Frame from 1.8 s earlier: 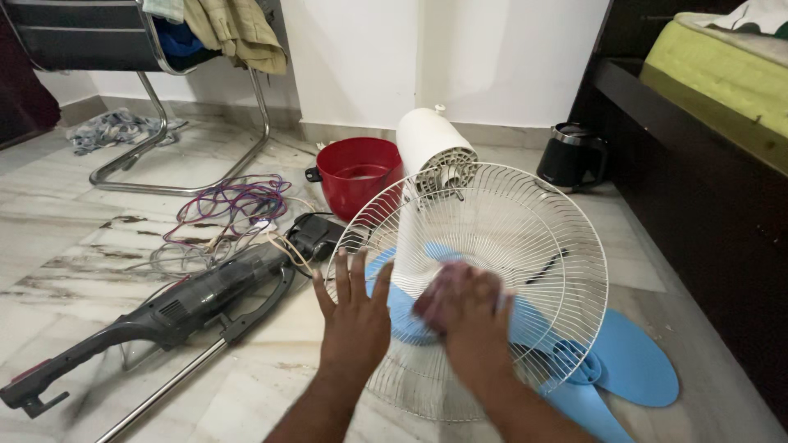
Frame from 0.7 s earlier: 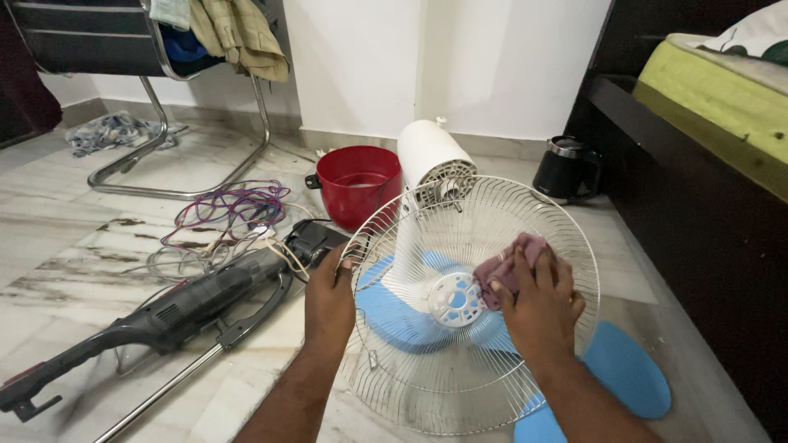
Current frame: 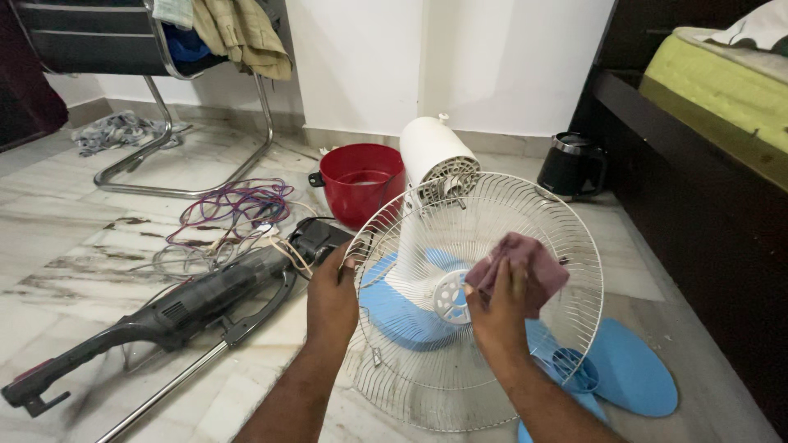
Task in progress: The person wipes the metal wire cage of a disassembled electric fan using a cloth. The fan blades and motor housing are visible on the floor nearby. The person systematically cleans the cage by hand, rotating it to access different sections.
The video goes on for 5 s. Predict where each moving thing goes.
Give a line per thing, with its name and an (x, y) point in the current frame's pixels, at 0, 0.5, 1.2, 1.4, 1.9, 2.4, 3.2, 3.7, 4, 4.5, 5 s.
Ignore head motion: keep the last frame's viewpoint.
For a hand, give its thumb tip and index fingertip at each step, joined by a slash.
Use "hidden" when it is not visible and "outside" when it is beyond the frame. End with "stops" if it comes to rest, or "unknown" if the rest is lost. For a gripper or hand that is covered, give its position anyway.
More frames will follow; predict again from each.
mauve cleaning cloth: (517, 271) (468, 270) (433, 282) (499, 260) (428, 263) (515, 240) (483, 231) (490, 257) (483, 266) (451, 283) (470, 269)
left hand: (352, 257)/(355, 241) (352, 258)/(354, 244) (349, 260)/(352, 242) (349, 260)/(350, 242) (343, 264)/(348, 242) stops
right hand: (467, 286)/(505, 251) (438, 318)/(430, 271) (409, 335)/(417, 283) (472, 286)/(494, 236) (404, 328)/(408, 263) (492, 259)/(522, 225) (460, 261)/(488, 222) (514, 229)/(509, 229) (506, 233)/(484, 243) (464, 257)/(443, 263) (499, 252)/(486, 249)

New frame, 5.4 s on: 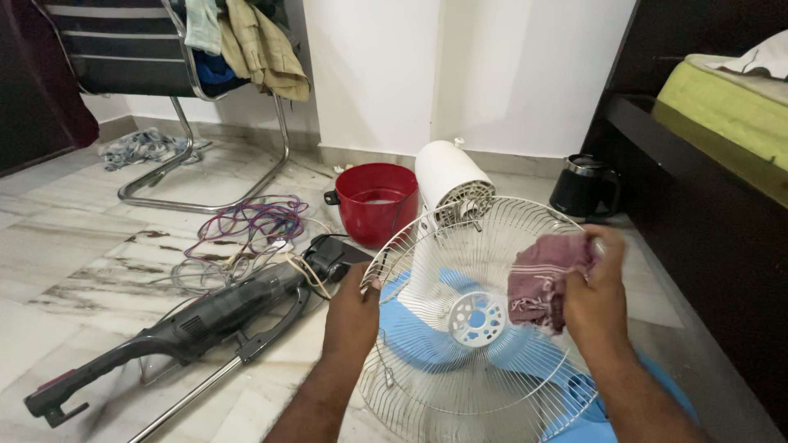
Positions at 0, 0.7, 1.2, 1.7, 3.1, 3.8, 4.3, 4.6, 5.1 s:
mauve cleaning cloth: (547, 278) (515, 302) (514, 264) (557, 277) (476, 251) (487, 266) (439, 249) (469, 294) (419, 276)
left hand: (378, 278)/(374, 267) (385, 272)/(393, 269) (383, 273)/(390, 270) (381, 272)/(390, 270) (384, 272)/(390, 271) (385, 272)/(389, 270) (384, 272)/(393, 272) (383, 277)/(390, 275) (381, 275)/(387, 268)
right hand: (573, 274)/(587, 236) (511, 312)/(505, 288) (530, 284)/(529, 272) (578, 267)/(578, 262) (454, 289)/(473, 243) (458, 292)/(488, 252) (411, 293)/(437, 241) (449, 335)/(458, 281) (409, 320)/(411, 270)

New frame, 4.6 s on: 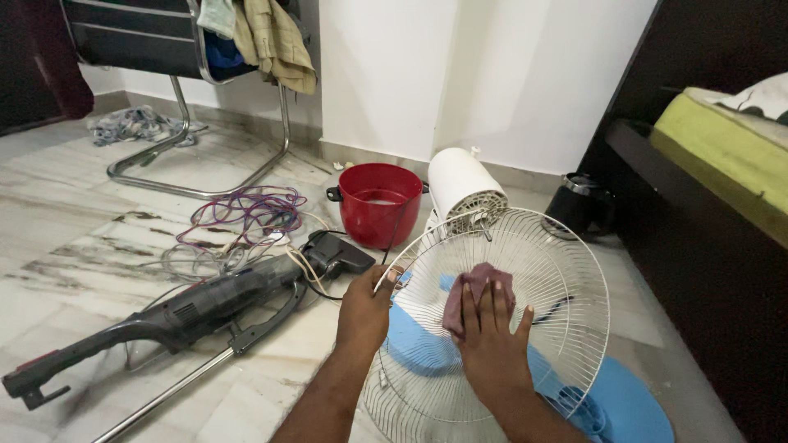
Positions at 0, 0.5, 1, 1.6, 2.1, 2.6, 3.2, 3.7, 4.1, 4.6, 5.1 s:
white wire fan cage: (485, 331) (485, 329) (491, 331) (499, 327) (499, 328) (500, 329) (505, 325) (502, 326) (491, 323) (491, 327) (480, 322)
mauve cleaning cloth: (477, 295) (429, 275) (446, 284) (529, 269) (423, 298) (450, 308) (431, 326) (475, 322) (450, 357) (459, 340) (513, 326)
left hand: (394, 273)/(399, 272) (392, 271)/(397, 265) (403, 276)/(391, 246) (386, 267)/(388, 257) (382, 273)/(385, 264) (381, 273)/(382, 267) (386, 278)/(385, 274) (385, 276)/(384, 276) (388, 279)/(392, 288) (388, 277)/(389, 290) (389, 261)/(384, 271)
right hand: (454, 335)/(467, 282) (417, 317)/(421, 268) (459, 322)/(440, 273) (512, 305)/(518, 266) (434, 330)/(416, 298) (468, 336)/(440, 309) (445, 362)/(430, 330) (481, 350)/(475, 325) (458, 396)/(458, 355) (464, 373)/(462, 342) (514, 340)/(518, 322)

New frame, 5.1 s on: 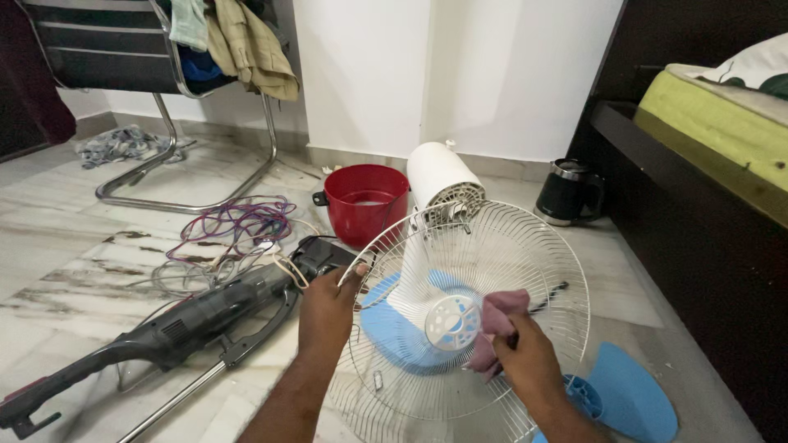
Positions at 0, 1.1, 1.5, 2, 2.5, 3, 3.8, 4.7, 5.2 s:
white wire fan cage: (458, 324) (426, 326) (427, 326) (448, 332) (437, 331) (437, 321) (443, 319) (456, 328) (466, 327)
mauve cleaning cloth: (496, 325) (483, 332) (528, 310) (555, 311) (536, 325) (485, 246) (484, 249) (517, 288) (522, 285)
left hand: (363, 267)/(361, 277) (357, 245)/(351, 247) (348, 244)/(343, 245) (349, 248)/(346, 257) (355, 250)/(348, 259) (435, 202)/(428, 186) (494, 197)/(490, 187) (473, 210)/(457, 196) (464, 206)/(460, 194)
right hand: (497, 339)/(501, 320) (485, 333)/(490, 325) (545, 304)/(555, 297) (574, 296)/(571, 296) (557, 311)/(551, 304) (499, 230)/(490, 207) (496, 226)/(484, 213) (547, 267)/(532, 252) (558, 266)/(541, 250)

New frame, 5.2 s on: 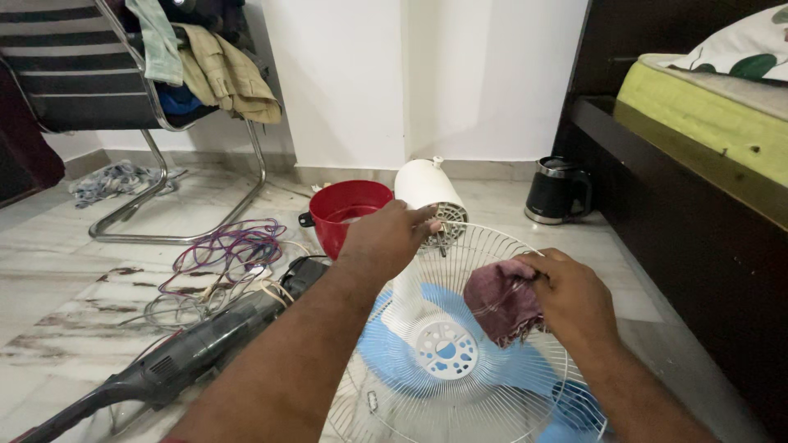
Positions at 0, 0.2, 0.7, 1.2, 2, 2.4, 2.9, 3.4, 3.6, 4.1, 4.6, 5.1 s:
white wire fan cage: (448, 348) (453, 351) (461, 354) (457, 361) (500, 325) (507, 315) (491, 298) (517, 317) (507, 310) (502, 320) (499, 333) (497, 324)
mauve cleaning cloth: (502, 300) (505, 300) (511, 297) (492, 296) (475, 257) (533, 234) (447, 269) (452, 276) (464, 265) (430, 281) (533, 249) (416, 299)
left hand: (435, 226)/(433, 213) (435, 226)/(436, 215) (436, 230)/(433, 208) (404, 257)/(388, 266) (352, 288)/(370, 310) (350, 287)/(373, 312) (327, 290)/(355, 307) (358, 298)/(382, 313) (348, 297)/(375, 310) (352, 302)/(375, 320) (359, 305)/(379, 321) (344, 305)/(370, 319)
right hand: (536, 278)/(519, 263) (538, 275)/(522, 263) (543, 270)/(522, 250) (526, 270)/(506, 249) (467, 313)/(466, 285) (495, 277)/(489, 244) (453, 316)/(428, 278) (444, 329)/(425, 288) (447, 318)/(427, 271) (423, 332)/(424, 277) (518, 267)/(549, 226) (410, 360)/(387, 314)

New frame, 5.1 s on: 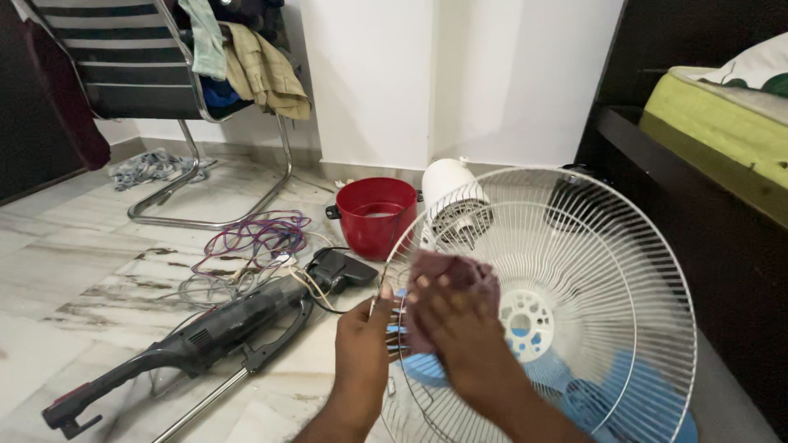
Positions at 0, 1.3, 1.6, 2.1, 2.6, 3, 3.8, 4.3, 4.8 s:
white wire fan cage: (532, 319) (570, 339) (526, 330) (571, 338) (546, 317) (555, 325) (497, 368) (485, 383) (488, 390)
mauve cleaning cloth: (451, 290) (523, 252) (432, 307) (548, 245) (434, 276) (441, 262) (363, 439) outside (486, 324)
left hand: (384, 290)/(405, 306) (424, 302)/(439, 318) (382, 297)/(399, 317) (419, 300)/(438, 318) (390, 286)/(406, 324) (397, 286)/(423, 300) (342, 338)/(363, 363) (335, 337)/(366, 357) (342, 339)/(369, 360)
right hand: (442, 349)/(422, 302) (498, 291)/(513, 244) (443, 340)/(417, 303) (560, 255)/(544, 243) (416, 349)/(412, 288) (422, 312)/(433, 256) outside/(358, 381) outside/(367, 435) (474, 351)/(461, 330)

